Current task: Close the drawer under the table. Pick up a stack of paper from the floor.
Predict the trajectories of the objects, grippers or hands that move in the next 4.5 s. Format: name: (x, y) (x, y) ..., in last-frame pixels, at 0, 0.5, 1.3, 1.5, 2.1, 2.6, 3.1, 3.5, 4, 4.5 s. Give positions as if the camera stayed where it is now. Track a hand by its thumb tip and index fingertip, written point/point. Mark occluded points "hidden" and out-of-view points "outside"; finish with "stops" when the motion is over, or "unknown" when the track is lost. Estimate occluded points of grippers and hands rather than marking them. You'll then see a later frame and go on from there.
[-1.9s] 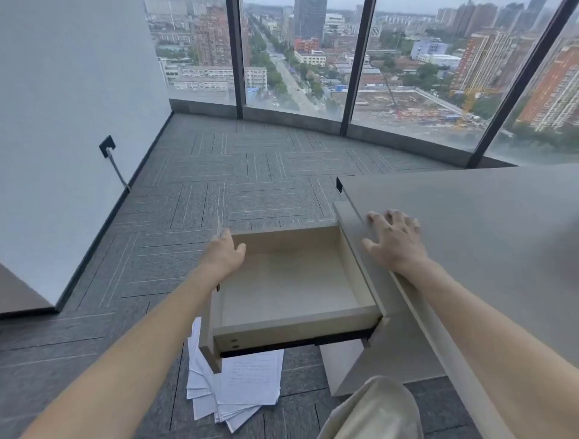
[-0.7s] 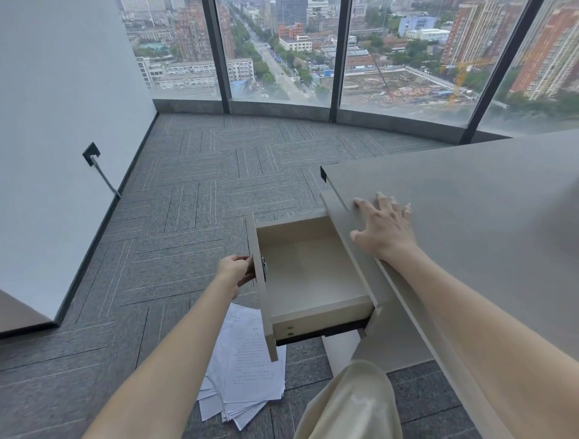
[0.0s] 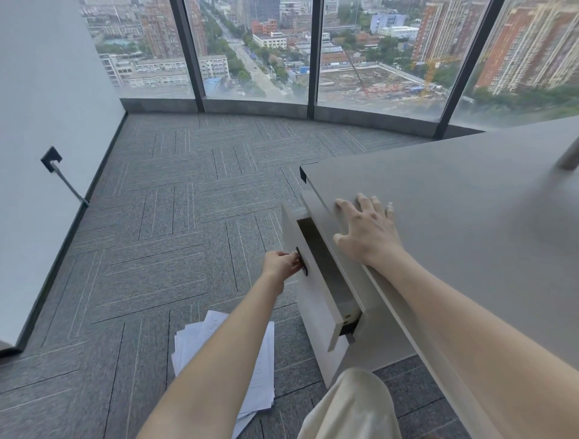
beige wooden drawer with black lock: (318, 276) (330, 268) (333, 265) (323, 271) (323, 271) (323, 271) (323, 271) (323, 271) (323, 271) hidden
left hand: (298, 256)/(294, 255) (321, 249)/(316, 249) (318, 250)/(318, 253) (318, 251)/(317, 254) (303, 241)/(304, 261) (221, 271)/(210, 266) (123, 314)/(112, 305) (154, 315)/(146, 317) (171, 333)/(166, 334) (187, 366)/(184, 367)
right hand: (337, 235)/(339, 201) (337, 233)/(339, 200) (337, 233)/(339, 199) (338, 234)/(339, 200) (337, 236)/(338, 201) (299, 244)/(297, 217) (192, 296)/(200, 265) (209, 296)/(216, 274) (221, 313)/(228, 305) (234, 349)/(244, 344)

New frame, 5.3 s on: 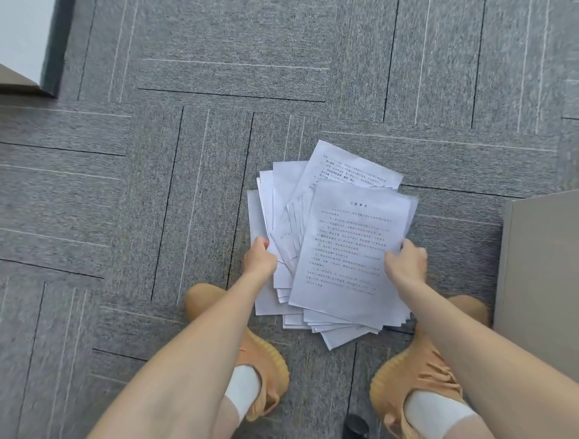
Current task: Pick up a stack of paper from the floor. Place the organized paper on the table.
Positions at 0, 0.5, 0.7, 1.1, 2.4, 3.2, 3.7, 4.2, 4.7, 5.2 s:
stack of white printed paper: (335, 244) (333, 245) (335, 244) (336, 243) (341, 237) (341, 242) (361, 181) hidden hidden hidden
left hand: (263, 256)/(265, 245) (262, 252)/(257, 243) (275, 254)/(277, 249) (292, 246)/(282, 248) (297, 256)/(296, 242) (305, 243)/(296, 234) (299, 176)/(297, 158) unknown
right hand: (391, 253)/(396, 253) (383, 261)/(395, 253) (379, 262)/(388, 253) (374, 266)/(384, 251) (366, 261)/(371, 260) (372, 254)/(377, 253) (407, 201)/(415, 194) unknown

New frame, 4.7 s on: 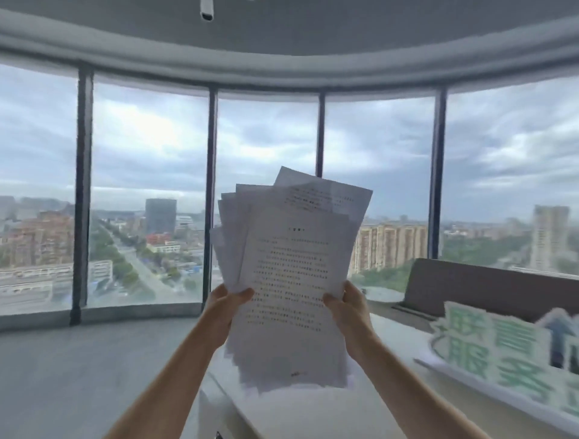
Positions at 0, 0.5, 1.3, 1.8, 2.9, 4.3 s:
stack of white printed paper: (289, 281) (501, 319) outside outside (571, 404) (380, 397)
left hand: (254, 297)/(254, 285) (450, 331)/(439, 317) (536, 395)/(525, 369) (529, 375)/(513, 356) (537, 418)/(532, 412) (343, 385)/(352, 388)
right hand: (327, 302)/(322, 288) (566, 371)/(553, 346) outside outside outside (432, 417)/(435, 408)

